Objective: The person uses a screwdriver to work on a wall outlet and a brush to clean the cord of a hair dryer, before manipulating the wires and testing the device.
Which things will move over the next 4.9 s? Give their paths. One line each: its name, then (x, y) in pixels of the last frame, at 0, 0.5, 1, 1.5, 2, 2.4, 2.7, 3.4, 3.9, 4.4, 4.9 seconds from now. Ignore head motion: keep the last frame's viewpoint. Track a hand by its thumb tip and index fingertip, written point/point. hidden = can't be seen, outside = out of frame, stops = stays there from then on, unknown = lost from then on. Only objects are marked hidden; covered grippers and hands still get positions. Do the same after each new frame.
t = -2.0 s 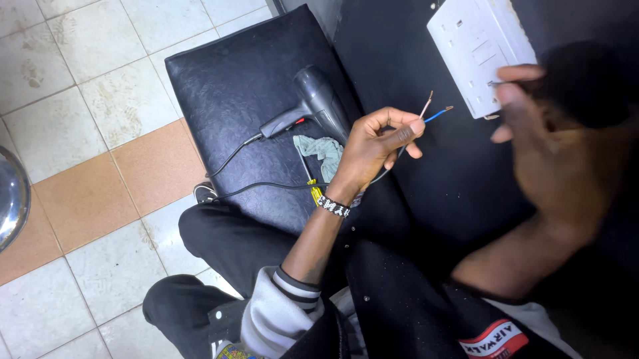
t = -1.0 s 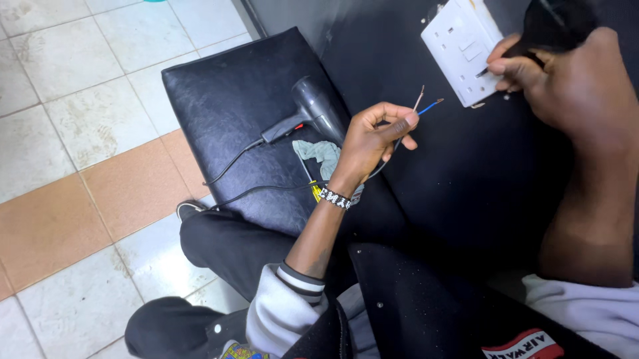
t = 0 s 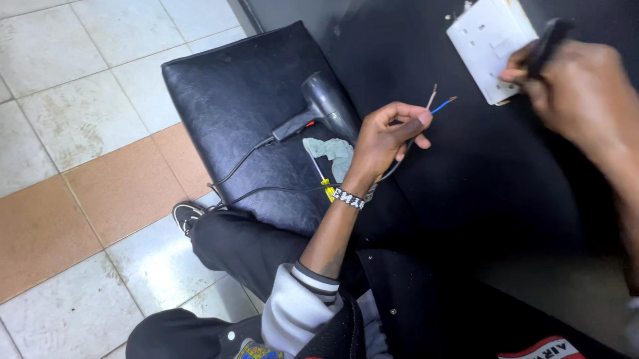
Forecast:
black bristle brush: (545, 48) (598, 36) (590, 50) (603, 43) (569, 43) (612, 45) (535, 97) (528, 104) (578, 62) (597, 63) (554, 74)
hair dryer power cord with stripped ends: (407, 148) (414, 150) (445, 127) (448, 138) (446, 145) (445, 144) (440, 144) (432, 144) (429, 146) (435, 145) (442, 146)
left hand: (425, 115)/(426, 116) (435, 116)/(435, 118) (468, 108)/(463, 110) (468, 113)/(465, 115) (468, 115)/(465, 117) (465, 116)/(462, 118) (460, 115)/(457, 117) (451, 115)/(449, 117) (448, 117)/(447, 119) (454, 118)/(452, 121) (464, 118)/(459, 121)
right hand: (513, 81)/(522, 76) (535, 66)/(536, 68) (525, 66)/(529, 71) (542, 60)/(545, 68) (542, 78)/(544, 72) (557, 69)/(556, 64) (527, 89)/(529, 83) (529, 90)/(524, 76) (611, 56)/(580, 73) (555, 83)/(558, 97) (569, 57)/(552, 81)

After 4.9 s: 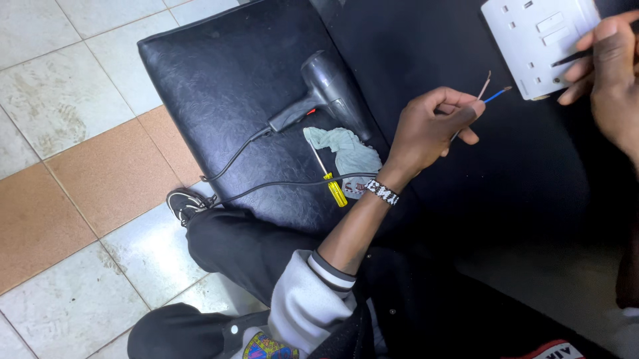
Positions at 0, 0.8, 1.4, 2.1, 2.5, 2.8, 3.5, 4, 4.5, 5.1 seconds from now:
black bristle brush: (589, 52) (617, 27) (617, 27) (619, 30) (611, 36) (600, 39) (590, 43) (601, 153) (519, 195) (526, 190)
hair dryer power cord with stripped ends: (454, 136) (476, 112) (479, 110) (459, 124) (466, 109) (462, 108) (465, 106) (468, 102) (463, 105) (455, 104)
left hand: (481, 106)/(475, 108) (490, 98)/(484, 99) (486, 99)/(484, 101) (472, 96)/(471, 103) (468, 94)/(464, 100) (466, 91)/(458, 102) (467, 87)/(455, 99) (468, 89)/(457, 102) (463, 92)/(452, 105) (456, 90)/(446, 104)
right hand: (610, 32)/(585, 60) (575, 31)/(551, 57) (566, 24)/(548, 52) (558, 31)/(534, 61) (546, 41)/(525, 68) (536, 45)/(515, 72) (521, 49)/(508, 75) (529, 112)/(511, 123) (489, 129)/(484, 131) (488, 123)/(482, 122)

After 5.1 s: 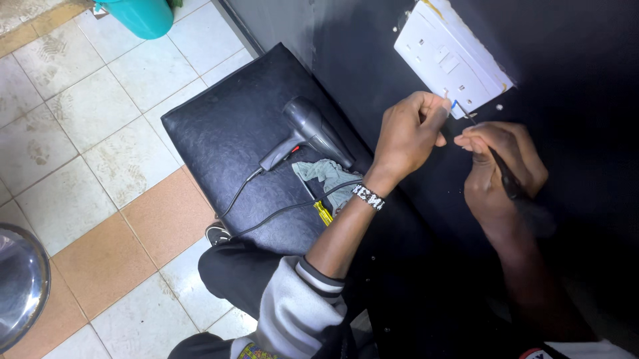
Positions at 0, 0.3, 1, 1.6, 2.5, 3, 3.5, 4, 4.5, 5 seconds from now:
black hair dryer: (309, 127) (309, 127) (301, 128) (300, 128) outside outside outside outside outside outside
black bristle brush: (521, 197) (533, 200) (487, 177) (429, 217) (384, 99) (387, 85) (295, 178) (205, 346) (239, 351) (247, 345)
hair dryer power cord with stripped ends: (437, 118) (422, 115) (251, 328) stops
left hand: (448, 103)/(442, 116) (434, 101)/(432, 106) (289, 158)/(280, 146) (294, 155)/(276, 142) (79, 349)/(86, 326) outside/(101, 358) outside outside outside/(156, 352) outside/(163, 353)
right hand: (471, 133)/(470, 132) (472, 141)/(465, 139) (425, 172)/(421, 187) (383, 225)/(384, 233) (394, 136)/(413, 121) (390, 112)/(407, 116) (326, 208)/(323, 194) (235, 356)/(226, 346) outside/(257, 356) (271, 355)/(266, 350)

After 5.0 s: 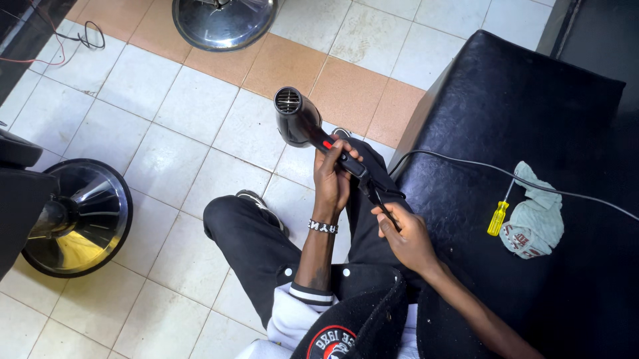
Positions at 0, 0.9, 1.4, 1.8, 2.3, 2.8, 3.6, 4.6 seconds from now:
black hair dryer: (299, 121) (290, 121) (301, 117) (300, 120) (251, 120) (259, 151) (162, 162) (323, 275)
black bristle brush: (372, 194) (378, 192) (378, 193) (379, 194) (389, 196) (398, 195) (403, 193) (406, 193)
left hand: (337, 142)/(337, 138) (336, 148)/(332, 137) (350, 154)/(338, 136) (352, 158)/(336, 137) (326, 140)/(319, 126) (289, 213)/(307, 187) (233, 200)/(243, 170) (237, 267)/(251, 289)
right hand: (379, 217)/(375, 211) (383, 218)/(379, 213) (383, 218)/(378, 215) (384, 220)/(380, 216) (391, 217)/(386, 214) (399, 215)/(391, 216) (400, 217)/(394, 217) (402, 219)/(396, 218)

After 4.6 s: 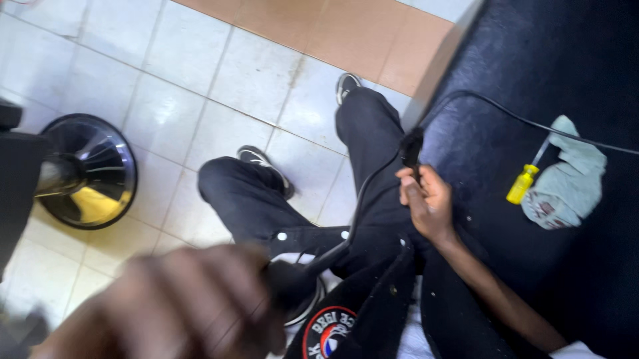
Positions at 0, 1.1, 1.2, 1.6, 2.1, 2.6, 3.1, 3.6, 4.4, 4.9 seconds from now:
black hair dryer: (288, 284) (227, 44) (227, 48) (216, 31) (192, 43) (186, 64) (179, 67) (167, 59) (165, 72) (170, 74)
black bristle brush: (411, 150) (416, 143) (416, 143) (418, 141) (421, 141) (424, 141) (426, 140) (429, 141) (439, 139) (439, 135)
hair dryer power cord with stripped ends: (509, 113) (509, 113) (509, 113) (509, 113) (509, 113) (509, 113) (509, 113) (509, 113) (509, 113) (476, 118)
left hand: (172, 296)/(203, 309) (230, 92)/(291, 81) (229, 92)/(290, 62) (258, 84)/(288, 54) (249, 91)/(261, 65) (244, 95)/(257, 72) (241, 94)/(255, 68) (227, 101)/(242, 59) (224, 96)/(257, 70) (226, 98)/(260, 72)
right hand: (406, 180)/(400, 179) (410, 172)/(403, 170) (409, 172)/(403, 170) (410, 173)/(404, 171) (412, 174)/(407, 171) (415, 173)/(409, 171) (416, 173)/(411, 170) (419, 173)/(414, 170) (425, 170)/(420, 167) (409, 169)/(391, 168)

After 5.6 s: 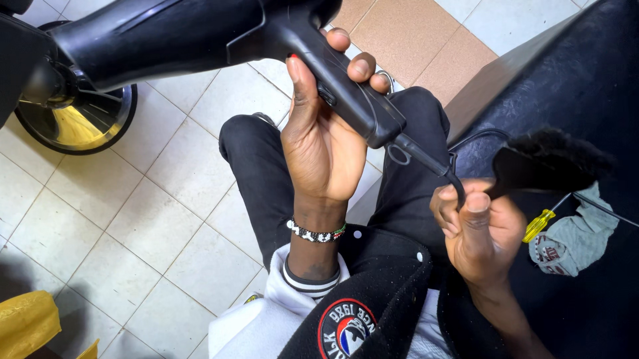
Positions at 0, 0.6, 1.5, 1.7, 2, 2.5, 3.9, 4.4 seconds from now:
black hair dryer: (220, 30) (221, 31) (242, 32) (247, 31) (256, 28) (268, 26) (248, 66) (249, 48)
black bristle brush: (539, 168) (535, 160) (501, 152) (498, 152) (494, 150) (495, 148) outside outside
hair dryer power cord with stripped ends: (459, 189) (458, 187) (442, 188) (442, 187) (440, 187) (440, 186) outside outside
left hand: (286, 70)/(340, 54) (287, 70)/(340, 56) (292, 73)/(345, 59) (293, 72)/(345, 58) (296, 70)/(348, 59) (299, 65)/(352, 55) (234, 94)/(259, 86) (239, 81)/(265, 72)
right hand: (479, 204)/(444, 203) (476, 196)/(446, 194) (462, 189)/(437, 184) (461, 188)/(436, 184) (460, 188)/(435, 185) (461, 186)/(434, 183) outside outside

